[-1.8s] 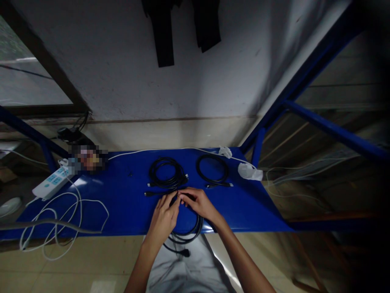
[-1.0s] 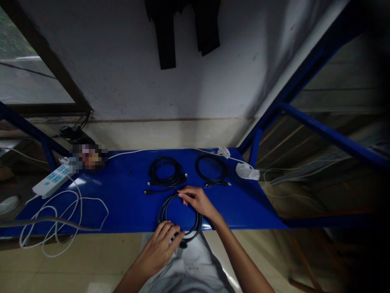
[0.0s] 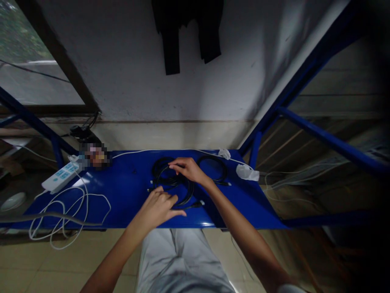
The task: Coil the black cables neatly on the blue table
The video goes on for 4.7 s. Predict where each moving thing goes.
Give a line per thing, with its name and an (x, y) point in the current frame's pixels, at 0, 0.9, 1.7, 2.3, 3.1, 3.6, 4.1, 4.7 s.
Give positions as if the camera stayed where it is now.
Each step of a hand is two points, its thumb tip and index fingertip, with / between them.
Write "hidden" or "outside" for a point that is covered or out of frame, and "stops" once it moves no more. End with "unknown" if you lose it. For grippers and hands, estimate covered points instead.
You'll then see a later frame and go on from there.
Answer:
coiled black cable: (174, 185) (168, 171) stops
coiled black cable: (212, 168) (213, 167) (208, 186) (203, 189) stops
left hand: (184, 217)/(174, 205) (143, 174)/(143, 165) (132, 185)/(133, 182) (173, 206)/(171, 202) (176, 198)/(174, 195) (175, 201)/(173, 198) (169, 201)/(169, 201) (173, 202)/(178, 202)
right hand: (170, 166)/(167, 166) (188, 166)/(188, 159) (201, 207)/(200, 199) (181, 208)/(179, 198) (180, 206)/(179, 205) (179, 208)/(176, 202) (177, 209)/(175, 210) (179, 209)/(179, 210)

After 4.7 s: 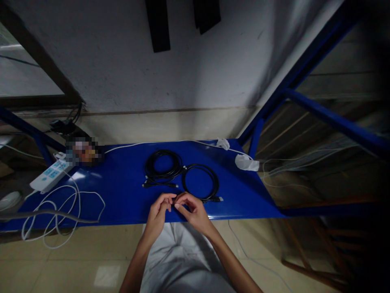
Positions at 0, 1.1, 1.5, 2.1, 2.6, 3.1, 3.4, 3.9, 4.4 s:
small black twist tie: (174, 200) (178, 207) (178, 207) (178, 210) (181, 210) (183, 210) (184, 210) (186, 212) (210, 208)
left hand: (169, 197)/(175, 197) (175, 205)/(177, 206) (176, 203)/(177, 205) (176, 208)/(176, 206) (179, 208)/(178, 210) (180, 210)/(181, 211) (181, 211)/(181, 210) (179, 214)/(185, 210) (200, 210)/(196, 195)
right hand: (176, 205)/(176, 205) (182, 213)/(182, 212) (180, 215)/(179, 214) (182, 215)/(180, 215) (184, 215)/(181, 213) (186, 211)/(182, 213) (186, 211)/(183, 213) (190, 213)/(187, 216) (213, 208)/(210, 210)

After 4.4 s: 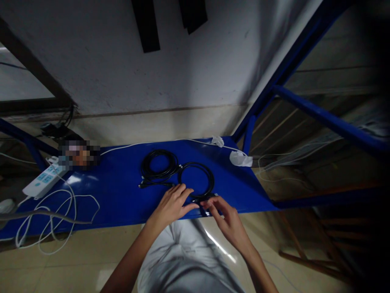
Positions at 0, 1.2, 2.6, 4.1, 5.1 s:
small black twist tie: (205, 205) (209, 196) (206, 198) (207, 194) (205, 194)
left hand: (196, 207)/(193, 193) (190, 197)/(188, 195) (206, 193)/(204, 191) (205, 194)/(208, 190) (204, 191)/(207, 194)
right hand: (208, 204)/(206, 207) (217, 203)/(208, 200) (208, 203)/(206, 200) (208, 197)/(207, 196) (206, 196)/(208, 190)

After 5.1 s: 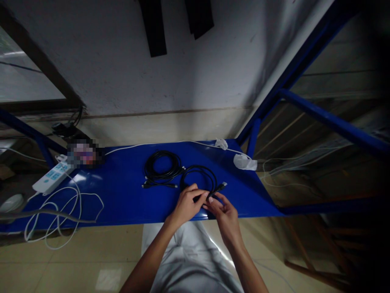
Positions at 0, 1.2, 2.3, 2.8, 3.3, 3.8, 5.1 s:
coiled black cable: (199, 182) (199, 182) (199, 183) (198, 183) (198, 186) (193, 192) (165, 175)
left hand: (207, 194)/(210, 196) (208, 193)/(207, 194) (208, 197)/(209, 193) (207, 197)/(205, 198) (203, 200)/(201, 204) (190, 206)/(190, 211) (171, 191)/(173, 195)
right hand: (209, 198)/(211, 193) (208, 200)/(206, 196) (207, 199)/(208, 203) (206, 200)/(206, 201) (204, 205)/(206, 205) (206, 216)/(213, 230) (171, 164)/(169, 161)

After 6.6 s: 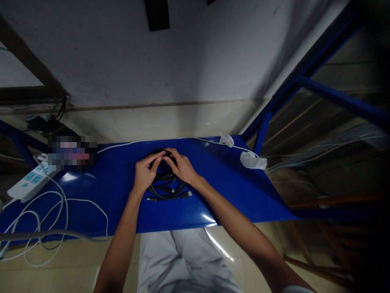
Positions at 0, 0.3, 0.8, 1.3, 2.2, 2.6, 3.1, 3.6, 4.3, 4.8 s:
left hand: (162, 159)/(165, 153) (162, 159)/(165, 154) (162, 160)/(166, 154) (162, 159)/(162, 159) (169, 163)/(171, 162) (168, 164)/(171, 162) (165, 162)/(168, 160) stops
right hand: (165, 160)/(164, 151) (167, 158)/(165, 154) (169, 156)/(166, 157) (170, 155)/(169, 158) (171, 153)/(170, 157) (171, 152)/(170, 152) (165, 160)/(164, 156) (166, 159)/(162, 155) (166, 159)/(164, 156) (166, 158)/(166, 157)

